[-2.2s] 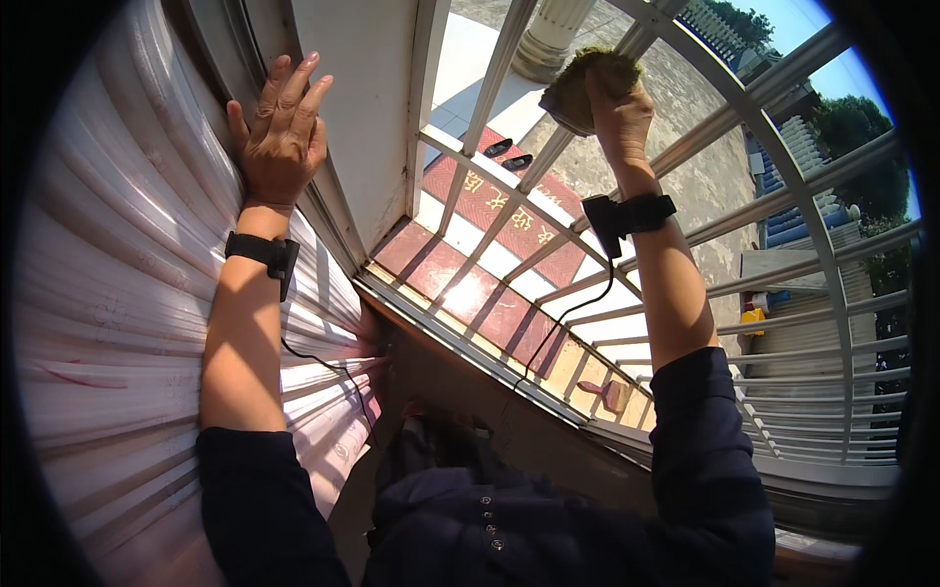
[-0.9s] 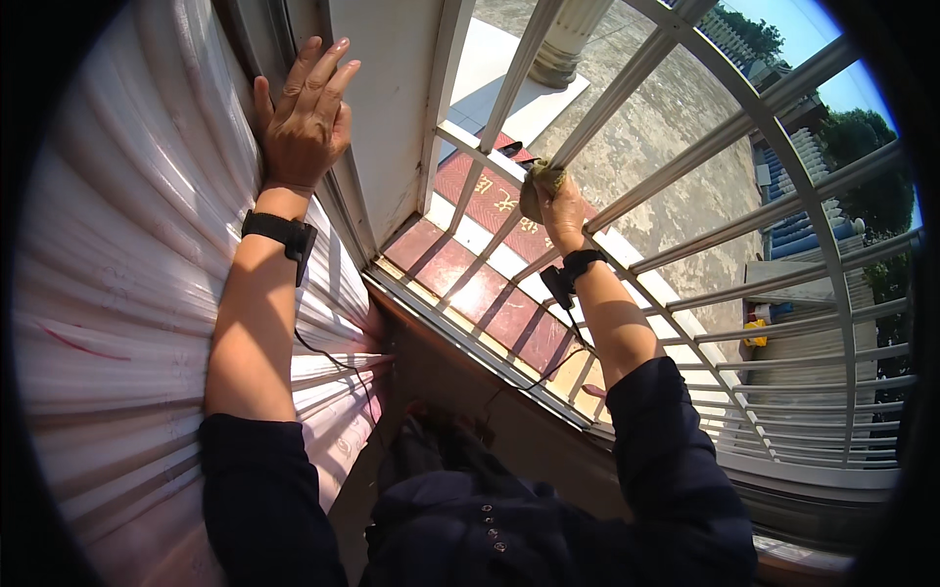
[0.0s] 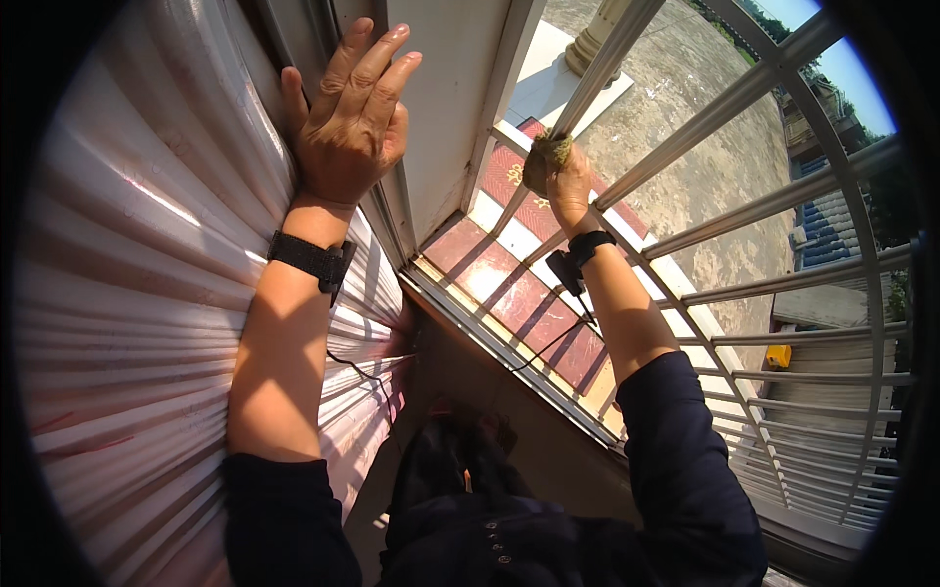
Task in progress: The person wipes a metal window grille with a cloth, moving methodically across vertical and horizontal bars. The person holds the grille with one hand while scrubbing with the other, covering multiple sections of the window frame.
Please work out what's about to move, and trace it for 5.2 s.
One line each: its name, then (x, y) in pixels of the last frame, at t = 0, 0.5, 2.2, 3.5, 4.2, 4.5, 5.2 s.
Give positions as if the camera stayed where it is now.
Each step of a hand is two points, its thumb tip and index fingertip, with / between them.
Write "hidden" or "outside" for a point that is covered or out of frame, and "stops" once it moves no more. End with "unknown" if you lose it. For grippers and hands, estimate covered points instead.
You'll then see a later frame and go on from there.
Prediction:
olive green cleaning cloth: (545, 158) (514, 184) (493, 202) (459, 223) (512, 251) (568, 219) (606, 226)
left hand: (384, 95)/(420, 57) (388, 87)/(393, 57) (376, 102)/(375, 75) (321, 111)/(331, 90) (312, 99)/(323, 73) (334, 98)/(373, 74) (322, 108)/(368, 82)
right hand: (545, 137)/(552, 128) (522, 191)/(515, 177) (502, 205)/(500, 194) (469, 219)/(477, 207) (519, 259)/(519, 236) (586, 232)/(575, 207) (614, 236)/(602, 224)

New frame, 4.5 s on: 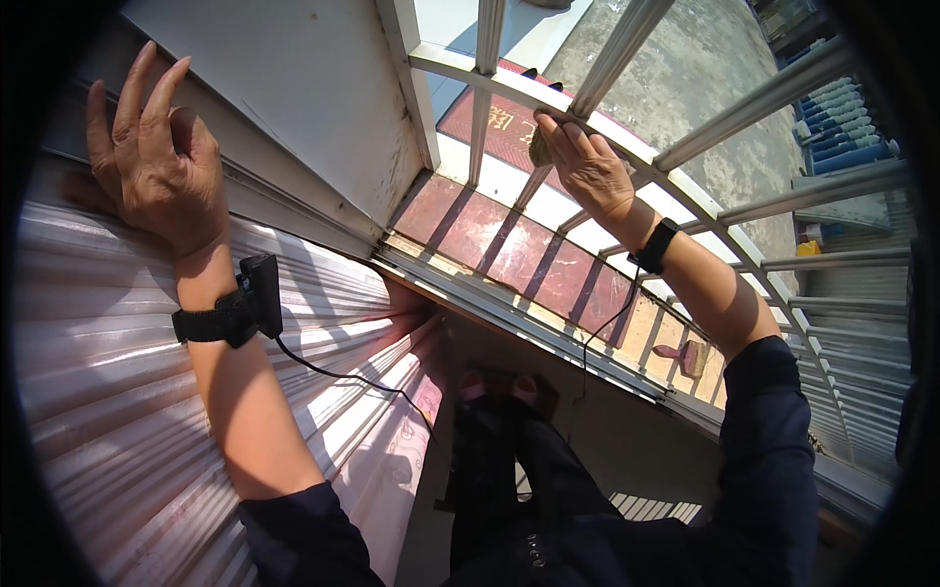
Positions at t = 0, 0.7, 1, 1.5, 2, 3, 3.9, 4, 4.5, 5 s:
olive green cleaning cloth: (545, 142) (595, 139) (729, 246) (783, 329) (736, 285) (810, 339) (768, 318) (769, 316) (684, 313) (758, 314)
left hand: (164, 114)/(182, 65) (167, 129)/(194, 75) (188, 127)/(200, 81) (483, 145)/(501, 83) (753, 153)/(678, 48) (691, 73)/(656, 83) (707, 80)/(668, 103) (694, 67)/(657, 91) (682, 55)/(644, 68) (723, 91)/(687, 112)
right hand: (574, 154)/(550, 125) (609, 150)/(589, 136) (746, 255)/(725, 237) (789, 337)/(794, 342) (747, 295)/(753, 302) (806, 339)/(801, 346) (779, 324)/(783, 324) (775, 324)/(781, 326) (695, 319)/(699, 319) (760, 313)/(762, 309)

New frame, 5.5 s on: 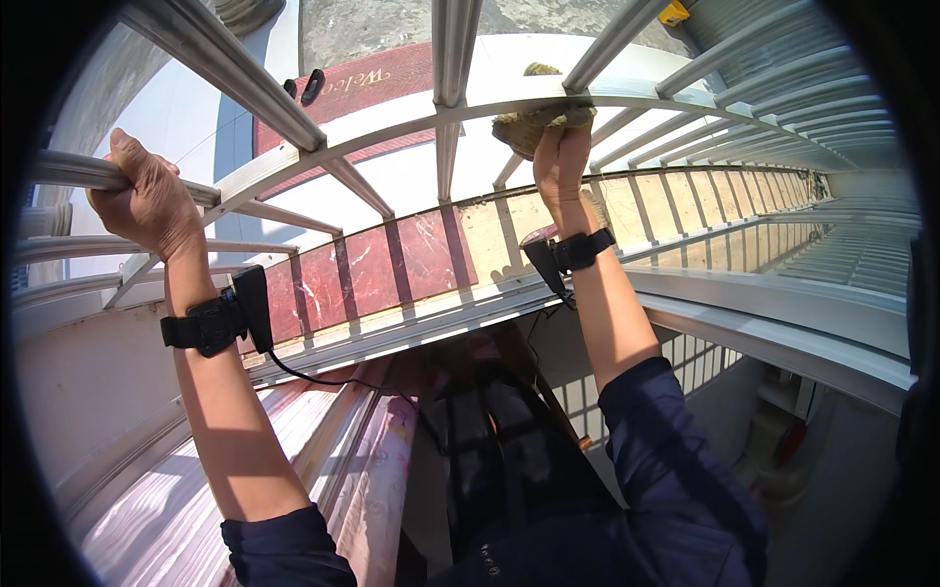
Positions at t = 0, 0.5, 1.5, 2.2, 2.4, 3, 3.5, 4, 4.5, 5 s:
olive green cleaning cloth: (538, 122) (499, 185) (449, 144) (459, 145) (454, 158) (458, 132) (533, 109) (424, 144) (389, 129) (326, 167)
left hand: (130, 126)/(160, 167) (124, 122)/(135, 147) (131, 127)/(154, 156) (138, 118)/(160, 147) (139, 114)/(158, 142) (131, 122)/(150, 150) (147, 122)/(159, 148) (175, 126)/(178, 149) (213, 233)/(185, 210) (174, 434)/(139, 429)
right hand: (552, 111)/(560, 92) (511, 177)/(516, 167) (446, 142)/(448, 133) (476, 115)/(460, 113) (466, 148)/(459, 137) (488, 111)/(472, 83) (549, 112)/(542, 100) (451, 144)/(439, 121) (411, 128)/(393, 120) (368, 143)/(342, 113)

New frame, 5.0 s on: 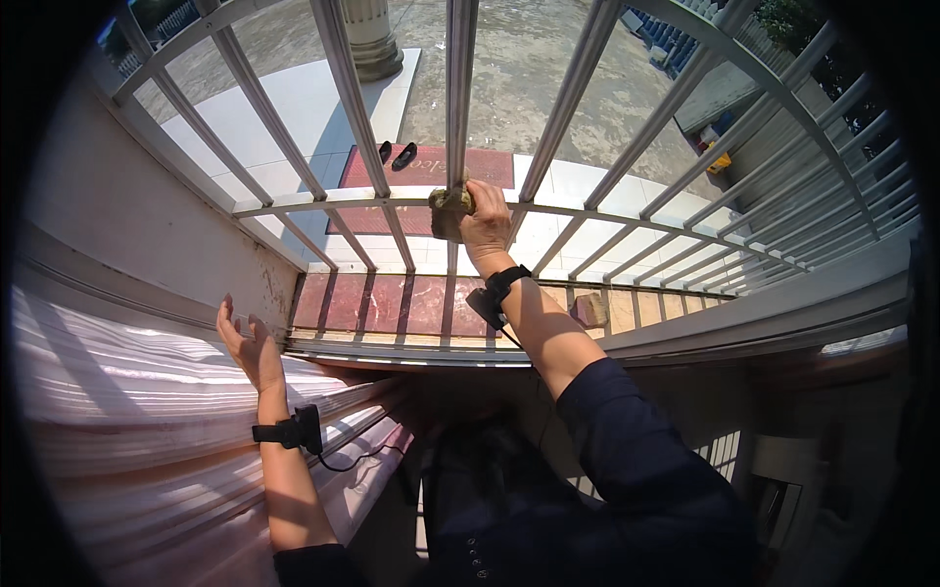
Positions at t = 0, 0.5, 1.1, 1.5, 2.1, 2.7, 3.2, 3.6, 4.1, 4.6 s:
olive green cleaning cloth: (448, 210) (431, 205) (454, 240) (451, 223) (440, 272) (402, 252) (410, 271) (334, 216) (368, 271) (347, 280)
left hand: (251, 319)/(227, 297) (273, 311)/(251, 285) (272, 346)/(246, 325) (309, 343)/(283, 324) (287, 355)/(259, 346) (277, 360)/(249, 352) (265, 378)/(237, 371) (266, 376)/(239, 368) (273, 372)/(244, 365) (268, 379)/(239, 375)
right hand: (474, 207)/(469, 185) (456, 195)/(466, 177) (459, 235)/(467, 228) (456, 223)/(459, 212) (437, 266)/(447, 253) (400, 242)/(410, 241) (402, 272)/(409, 253) (326, 205)/(335, 192) (365, 262)/(373, 253) (338, 269)/(347, 245)

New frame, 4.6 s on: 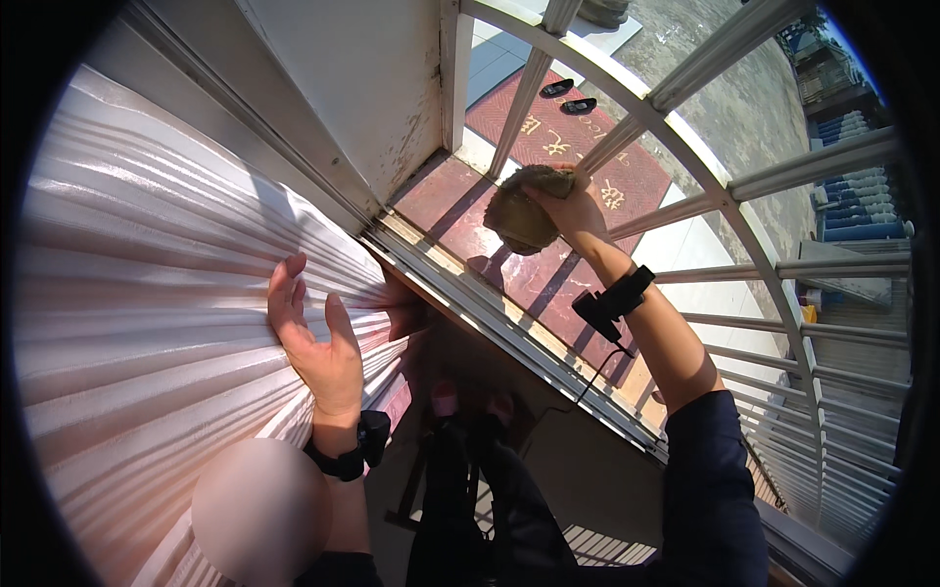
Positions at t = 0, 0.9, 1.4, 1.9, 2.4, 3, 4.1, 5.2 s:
olive green cleaning cloth: (523, 210) (533, 252) (726, 372) hidden (839, 340) (888, 344) hidden hidden
left hand: (332, 295)/(283, 263) (357, 302)/(334, 271) (730, 415)/(746, 360) unknown
right hand: (526, 188)/(552, 168) (544, 224)/(535, 226) (730, 365)/(708, 341) unknown

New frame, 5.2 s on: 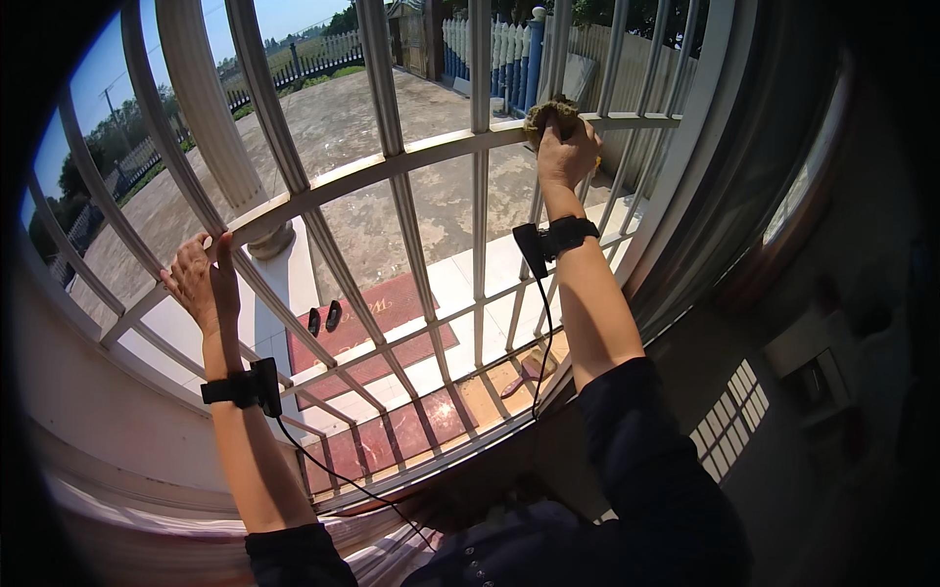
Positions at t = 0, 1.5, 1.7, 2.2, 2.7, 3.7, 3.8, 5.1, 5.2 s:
olive green cleaning cloth: (551, 119) (498, 112) (434, 194) (440, 114) (414, 133) (373, 19) (376, 39) (402, 88) outside
right hand: (554, 130)/(571, 129) (492, 129)/(500, 119) (452, 169)/(451, 159) (444, 126)/(456, 118) (401, 144)/(420, 132) (351, 31)/(391, 14) (356, 61)/(395, 45) (401, 83)/(426, 69) outside

